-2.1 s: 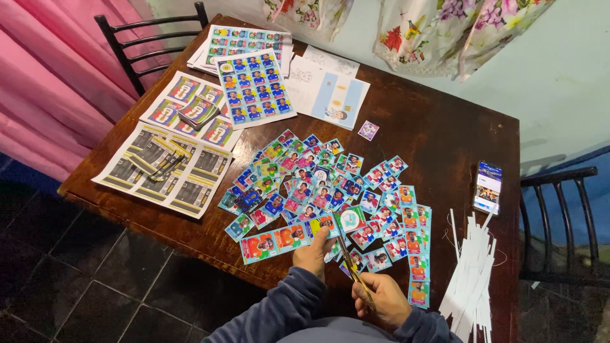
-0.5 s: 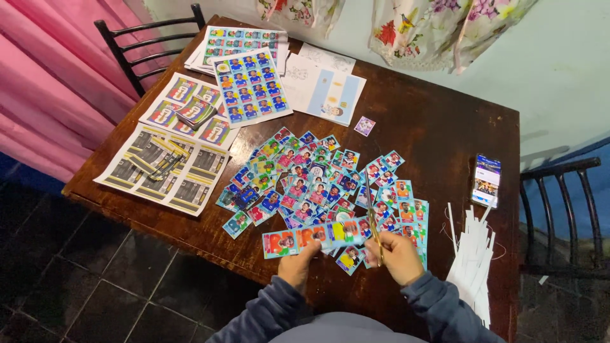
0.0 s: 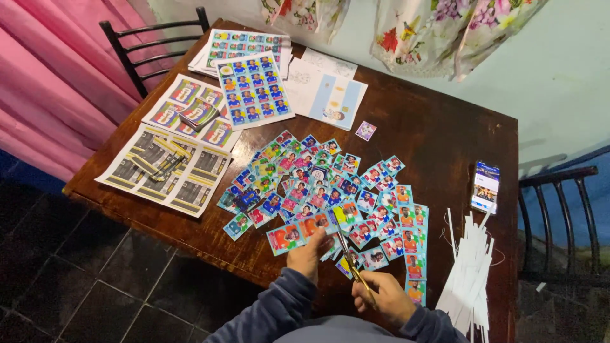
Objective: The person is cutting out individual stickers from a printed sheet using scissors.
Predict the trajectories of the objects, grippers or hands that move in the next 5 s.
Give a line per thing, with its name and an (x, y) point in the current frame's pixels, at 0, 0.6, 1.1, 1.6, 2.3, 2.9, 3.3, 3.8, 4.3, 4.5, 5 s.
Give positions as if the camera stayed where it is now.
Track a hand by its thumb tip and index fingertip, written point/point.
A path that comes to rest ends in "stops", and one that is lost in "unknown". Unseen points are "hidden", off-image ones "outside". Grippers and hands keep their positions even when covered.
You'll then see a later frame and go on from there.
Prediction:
gold-handled scissors: (351, 262) (352, 266) (352, 265) (351, 265) (350, 266) (366, 248) (416, 252) (442, 266) (376, 271) (362, 269) (357, 269)
sticker strip with orange and yellow players: (310, 228) (309, 237) (309, 236) (308, 237) (307, 237) (323, 239) (373, 248) (381, 233) (343, 217) (338, 226) (326, 234)
left hand: (318, 229)/(322, 226) (329, 237)/(328, 230) (328, 237)/(328, 229) (328, 238)/(328, 232) (327, 238)/(326, 231) (338, 245)/(341, 237) (386, 264)/(394, 260) (370, 235)/(373, 229) (335, 224)/(336, 220) (331, 231)/(331, 227) (332, 236)/(334, 230)
right hand: (356, 284)/(357, 294) (357, 281)/(355, 295) (355, 283)/(356, 295) (354, 284)/(355, 296) (352, 284)/(352, 293) (359, 267)/(358, 273) (400, 273)/(400, 281) (423, 288)/(424, 296) (377, 299)/(380, 306) (365, 293)/(367, 302) (362, 289)/(363, 301)

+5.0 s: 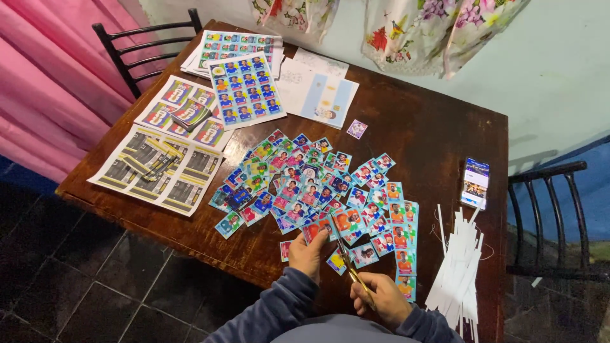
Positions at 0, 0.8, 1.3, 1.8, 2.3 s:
gold-handled scissors: (348, 264) (348, 263) (348, 262) (349, 262) (382, 265)
sticker strip with orange and yellow players: (317, 230) (318, 229) (318, 227) (319, 227) (282, 223)
left hand: (323, 232)/(325, 226) (325, 231)/(326, 226) (324, 230)/(325, 226) (325, 230)/(325, 226) (287, 223)/(289, 226)
right hand: (353, 284)/(355, 296) (353, 283)/(355, 297) (353, 282)/(355, 296) (351, 283)/(352, 293) (378, 276)/(377, 284)

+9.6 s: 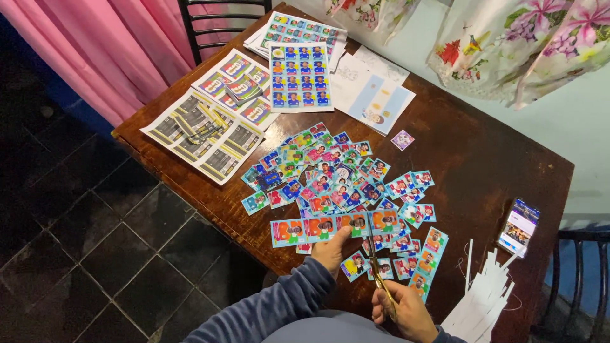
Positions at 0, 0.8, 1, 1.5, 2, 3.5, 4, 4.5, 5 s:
gold-handled scissors: (375, 268) (372, 267) (372, 267) (373, 267) (375, 269) (413, 299) outside (480, 267) (363, 270)
sticker strip with orange players: (335, 227) (333, 229) (333, 229) (322, 229) (322, 232) (369, 242) (438, 275) (397, 260) (326, 224)
left hand: (347, 228)/(351, 223) (345, 229)/(352, 227) (345, 229)/(352, 226) (345, 229)/(351, 228) (348, 233)/(354, 231) (399, 251)/(404, 250) (471, 297)/(473, 294) (412, 271)/(416, 264) (331, 229)/(332, 225)
right hand: (379, 291)/(376, 302) (376, 290)/(374, 303) (375, 291)/(374, 304) (374, 292)/(375, 304) (375, 291)/(375, 302) (406, 323)/(401, 323) outside (442, 287)/(447, 287) (367, 302)/(368, 307)

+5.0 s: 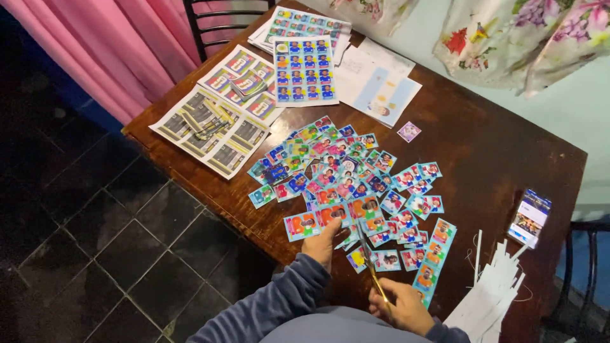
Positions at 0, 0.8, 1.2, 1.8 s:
left hand: (336, 222)/(337, 218) (350, 226)/(352, 219) stops
right hand: (373, 294)/(374, 299) (373, 277)/(370, 288) stops

